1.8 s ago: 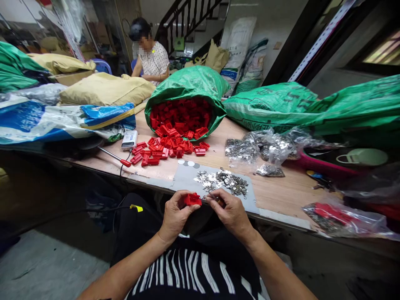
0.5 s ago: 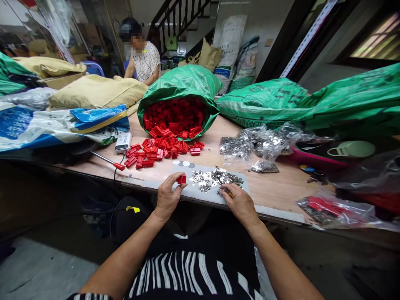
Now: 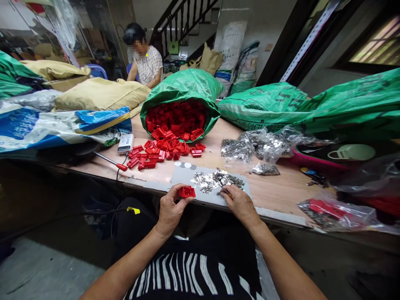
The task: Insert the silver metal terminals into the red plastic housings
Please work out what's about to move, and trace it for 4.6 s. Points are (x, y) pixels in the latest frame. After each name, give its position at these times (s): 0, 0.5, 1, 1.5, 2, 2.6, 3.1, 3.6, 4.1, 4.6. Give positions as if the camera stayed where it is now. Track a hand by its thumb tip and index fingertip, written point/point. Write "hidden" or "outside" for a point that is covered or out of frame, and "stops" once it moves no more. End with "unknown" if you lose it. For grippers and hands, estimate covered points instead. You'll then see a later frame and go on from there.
red plastic housing: (187, 193) (192, 199) (192, 200) (194, 206) (193, 210) (182, 192) (181, 192) (182, 188) (189, 189) (191, 192)
small yellow-handled screwdriver: (226, 192) (208, 198) (213, 196) (208, 200) (207, 205) hidden hidden hidden (205, 187) (207, 196)
silver metal terminal: (218, 193) (198, 195) hidden hidden hidden hidden hidden hidden hidden hidden
silver metal terminal: hidden hidden hidden hidden hidden hidden hidden (194, 180) (196, 188) (196, 197)
left hand: (192, 197)/(187, 187) (197, 203)/(194, 191) (196, 205)/(193, 193) (200, 211)/(199, 199) (198, 217)/(196, 203) (183, 194)/(179, 186) (184, 193)/(181, 182) (183, 188)/(180, 177) (189, 188)/(187, 177) (194, 192)/(193, 180)
right hand: (223, 192)/(221, 192) (202, 199)/(200, 199) (205, 196)/(202, 196) (198, 202)/(205, 203) (200, 210)/(203, 208) (196, 186)/(196, 188) (200, 186)/(198, 186) (197, 186)/(195, 186) (197, 188)/(196, 191) (198, 197)/(198, 199)

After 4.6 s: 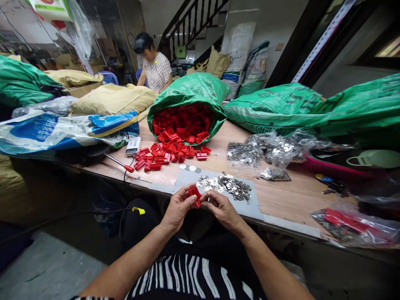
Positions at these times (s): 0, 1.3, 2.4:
red plastic housing: (195, 196) (190, 193) (187, 192)
small yellow-handled screwdriver: (211, 201) (199, 199) (208, 197)

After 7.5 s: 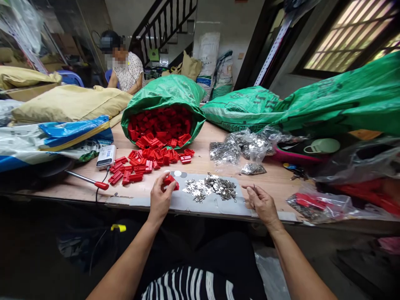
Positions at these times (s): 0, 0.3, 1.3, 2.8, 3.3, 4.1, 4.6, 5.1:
red plastic housing: (171, 182) (178, 215) (182, 205) (189, 208) (192, 222) (184, 213) (179, 208) (183, 201)
small yellow-handled screwdriver: (256, 191) (218, 193) (222, 192) (213, 202) (207, 214) (215, 202) (212, 200) (209, 198)
left hand: (174, 180)/(170, 172) (181, 204)/(175, 203) (188, 210)/(180, 200) (192, 214)/(189, 200) (198, 227)/(198, 213) (189, 217)/(183, 205) (184, 211)/(179, 200) (185, 204)/(181, 187)
right hand: (243, 189)/(239, 188) (216, 192)/(213, 190) (215, 190)/(213, 189) (201, 203)/(200, 202) (197, 217)/(202, 215) (205, 205)/(206, 205) (207, 195)/(206, 197) (202, 198)/(199, 198)

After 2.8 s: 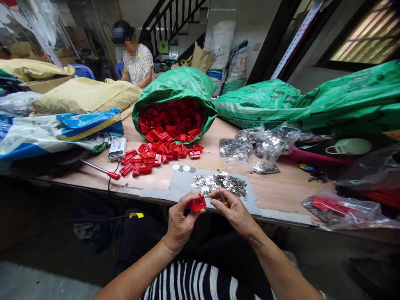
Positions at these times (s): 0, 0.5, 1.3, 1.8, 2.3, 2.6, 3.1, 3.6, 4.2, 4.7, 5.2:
red plastic housing: (198, 203) (201, 218) (194, 208) (189, 203) (193, 197) (196, 197) (198, 199) (188, 195) stops
small yellow-handled screwdriver: (223, 199) (216, 211) (225, 200) (222, 197) (220, 195) (213, 202) (218, 201) (211, 200) (200, 202) stops
silver metal terminal: hidden hidden hidden (213, 192) (208, 195) (202, 200) hidden hidden hidden hidden hidden
left hand: (202, 210)/(199, 195) (207, 223)/(208, 209) (199, 213)/(193, 200) (193, 206)/(188, 195) (195, 199)/(191, 183) (197, 199)/(194, 183) (200, 203)/(197, 187) (194, 202)/(195, 189) (194, 202)/(198, 190) stops
right hand: (211, 200)/(210, 198) (207, 213)/(212, 211) (215, 201)/(215, 202) (216, 192)/(215, 193) (212, 195)/(208, 194) (208, 200)/(203, 202) (208, 204)/(206, 199) (207, 202)/(201, 196) (204, 202)/(198, 202) (201, 201)/(196, 201) (203, 202)/(199, 203)

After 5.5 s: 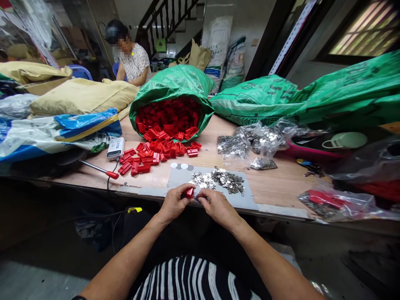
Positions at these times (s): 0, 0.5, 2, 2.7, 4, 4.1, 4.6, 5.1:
small yellow-handled screwdriver: (196, 198) (203, 195) hidden hidden hidden hidden hidden (225, 171)
pile of red plastic housings: (154, 154) (154, 154) (154, 154) (154, 154) (149, 157) (149, 157) (159, 159) (162, 157)
left hand: (192, 198)/(196, 188) (194, 199)/(192, 190) (180, 219)/(178, 203) (183, 216)/(181, 209) (157, 169)/(145, 160) (160, 172)/(148, 162) (171, 182)/(168, 170) (177, 177)/(176, 168)
right hand: (200, 198)/(196, 199) (204, 197)/(199, 196) (197, 167)/(195, 158) (189, 161)/(188, 152) (160, 159)/(158, 145) (163, 160)/(159, 148) (171, 167)/(162, 153) (217, 171)/(215, 166)

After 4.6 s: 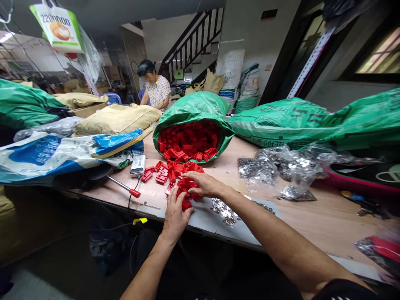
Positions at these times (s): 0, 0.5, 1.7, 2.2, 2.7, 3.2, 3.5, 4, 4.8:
red plastic housing: hidden hidden (224, 254) (222, 255) (221, 251) (224, 246) (223, 244) (223, 252) (223, 253)
small yellow-handled screwdriver: hidden (252, 201) (273, 233) (280, 238) (299, 245) (298, 245) (262, 249) (244, 247) (252, 241)
silver metal terminal: hidden hidden hidden hidden (281, 237) (279, 235) (242, 243) (232, 241) hidden
left hand: (189, 207)/(187, 193) (196, 201)/(195, 191) (222, 249)/(216, 250) (229, 260)/(220, 247) (228, 262)/(216, 233) (230, 257)/(220, 236) (230, 253)/(221, 230) (220, 241)/(230, 236) (221, 241)/(227, 230)
right hand: (191, 190)/(182, 175) (242, 201)/(239, 194) (269, 233)/(266, 232) (273, 236)/(269, 236) (286, 238)/(282, 237) (282, 239)/(278, 235) (251, 247)/(247, 243) (237, 247)/(231, 245) (238, 243)/(237, 243)

